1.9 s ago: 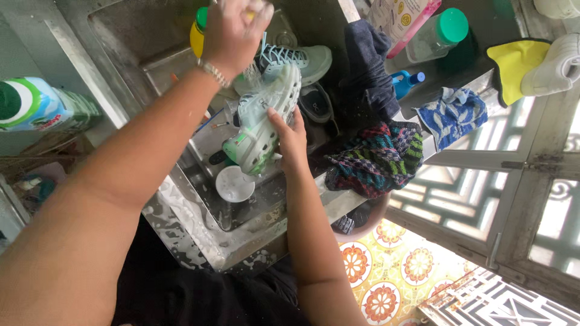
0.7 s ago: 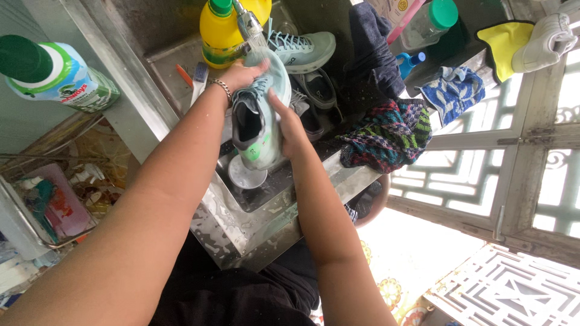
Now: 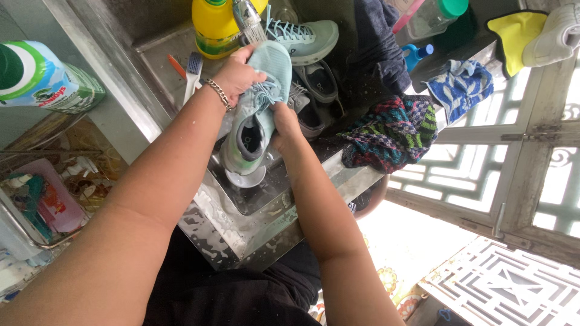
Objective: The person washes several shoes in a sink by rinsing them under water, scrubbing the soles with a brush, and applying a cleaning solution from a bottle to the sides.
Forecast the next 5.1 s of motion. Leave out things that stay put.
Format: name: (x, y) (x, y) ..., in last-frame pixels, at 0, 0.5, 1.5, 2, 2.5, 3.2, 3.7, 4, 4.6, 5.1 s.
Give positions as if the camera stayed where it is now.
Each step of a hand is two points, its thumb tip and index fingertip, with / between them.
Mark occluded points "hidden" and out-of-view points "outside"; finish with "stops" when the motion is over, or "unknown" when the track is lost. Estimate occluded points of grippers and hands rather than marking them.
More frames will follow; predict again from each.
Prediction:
mint sneaker with green and grey sole: (258, 107) (261, 98) (273, 81) (276, 68) (281, 64) (318, 50) (315, 50) (320, 51) (287, 61) (285, 54)
left hand: (265, 74)/(261, 47) (274, 76)/(269, 58) (265, 57)/(273, 49) (272, 51)/(268, 51) (272, 54)/(269, 53) (272, 64)/(271, 57) (269, 66)/(276, 53) (274, 57)/(266, 63) (265, 90)/(270, 97) (277, 58)/(276, 59)
right hand: (271, 103)/(262, 102) (271, 97)/(265, 97) (280, 73)/(281, 70) (281, 62)/(282, 57) (272, 79)/(282, 74) (309, 53)/(328, 54) (308, 52)/(326, 56) (311, 55)/(328, 57) (293, 58)/(313, 45) (287, 59)/(303, 47)

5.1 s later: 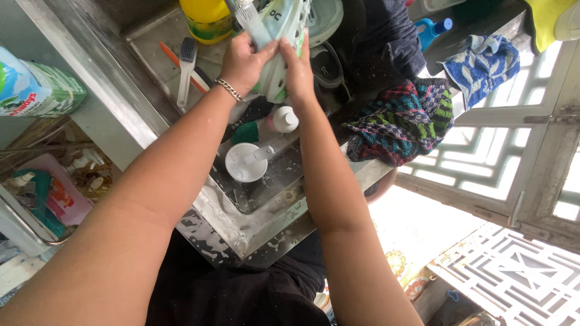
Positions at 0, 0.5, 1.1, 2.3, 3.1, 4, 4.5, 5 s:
mint sneaker with green and grey sole: (283, 38) (295, 40) (293, 38) (244, 80) (281, 44) (308, 43) (313, 46) (306, 41)
left hand: (273, 44)/(273, 44) (278, 28)/(279, 36) (283, 22)/(277, 29) (216, 80)/(236, 81) (222, 42)/(234, 51) (258, 33)/(279, 44) (274, 32)/(299, 45) (259, 49)/(281, 54)
right hand: (285, 44)/(302, 29) (292, 46)/(318, 31) (287, 45)/(317, 32) (265, 41)/(268, 29) (312, 21)/(329, 6) (368, 23)/(373, 8) (356, 26)/(388, 3) (295, 55)/(359, 14)

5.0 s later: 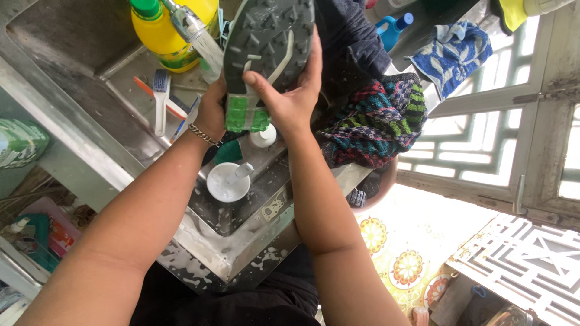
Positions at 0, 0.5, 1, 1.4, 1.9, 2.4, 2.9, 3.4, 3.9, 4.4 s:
mint sneaker with green and grey sole: (265, 59) (220, 112) (77, 246) outside outside outside outside outside outside outside
white scrub brush with blue bristles: (160, 101) (160, 101) (160, 101) (160, 101) (160, 101) (160, 101) (151, 111) (183, 140) (239, 190) (235, 236)
left hand: (222, 71)/(246, 72) (173, 82)/(184, 82) (24, 255)/outside outside outside outside outside outside outside outside
right hand: (250, 76)/(308, 28) (219, 109)/(245, 57) (228, 115)/(234, 89) (211, 224)/(181, 195) (229, 159)/(222, 144) (168, 95)/(169, 96) (143, 134)/(142, 123) (220, 196)/(219, 189) (241, 246)/(242, 212) (227, 301)/(236, 258)

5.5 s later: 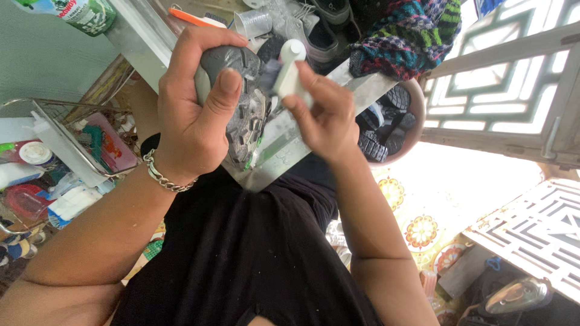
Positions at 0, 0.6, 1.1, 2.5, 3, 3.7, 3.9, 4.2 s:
mint sneaker with green and grey sole: (237, 101) (242, 107) (228, 95) (196, 108) (174, 121) (169, 124) (164, 122) (163, 120)
white scrub brush with blue bristles: (285, 81) (289, 86) (273, 104) (264, 141) (240, 159) (249, 162) (220, 186) (218, 182)
left hand: (238, 78)/(239, 50) (231, 69)/(243, 53) (247, 81)/(225, 47) (201, 100)/(167, 60) (176, 124)/(131, 90) (168, 133)/(123, 97) (167, 134)/(122, 99) (165, 137)/(119, 99)
right hand: (277, 106)/(290, 69) (276, 115)/(291, 81) (268, 127)/(278, 91) (258, 156)/(264, 129) (249, 173)/(253, 142) (243, 176)/(246, 145) (235, 196)/(238, 161) (238, 189)/(239, 153)

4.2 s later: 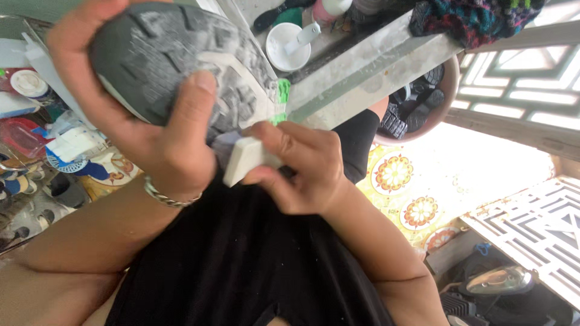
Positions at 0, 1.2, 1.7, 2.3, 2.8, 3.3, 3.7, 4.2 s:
mint sneaker with green and grey sole: (188, 72) (185, 76) (305, 13) outside outside outside outside outside
white scrub brush with blue bristles: (243, 159) (327, 81) outside outside outside outside outside outside
left hand: (188, 96)/(131, 32) (170, 62)/outside outside outside outside outside outside outside
right hand: (263, 169)/(270, 126) (314, 97)/(325, 72) outside outside outside outside outside outside

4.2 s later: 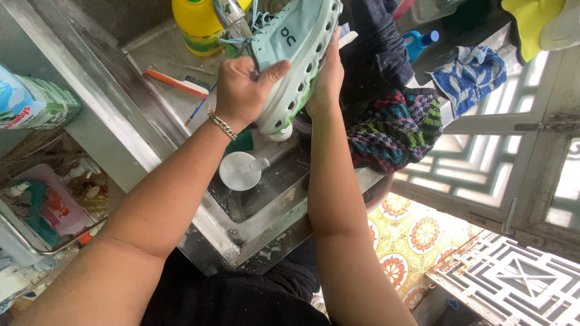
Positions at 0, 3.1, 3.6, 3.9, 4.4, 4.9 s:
mint sneaker with green and grey sole: (295, 59) (165, 76) (168, 83) stops
white scrub brush with blue bristles: (345, 38) (244, 104) stops
white bottle with pink label: (281, 133) (281, 133) (267, 117) (284, 116) (322, 239) (316, 238)
clear plastic cup: (238, 90) (238, 90) (238, 90) (246, 82) (245, 73) (230, 111)
left hand: (291, 69)/(259, 86) (149, 64)/(168, 65) (227, 68)/(218, 72) (245, 80)/(232, 82) (226, 76)/(216, 70) (198, 123)/(204, 125)
right hand: (340, 35)/(316, 26) (218, 45)/(221, 28) (265, 124)/(265, 103) (272, 132)/(291, 106) (310, 270)/(345, 248) (293, 273)/(325, 247)

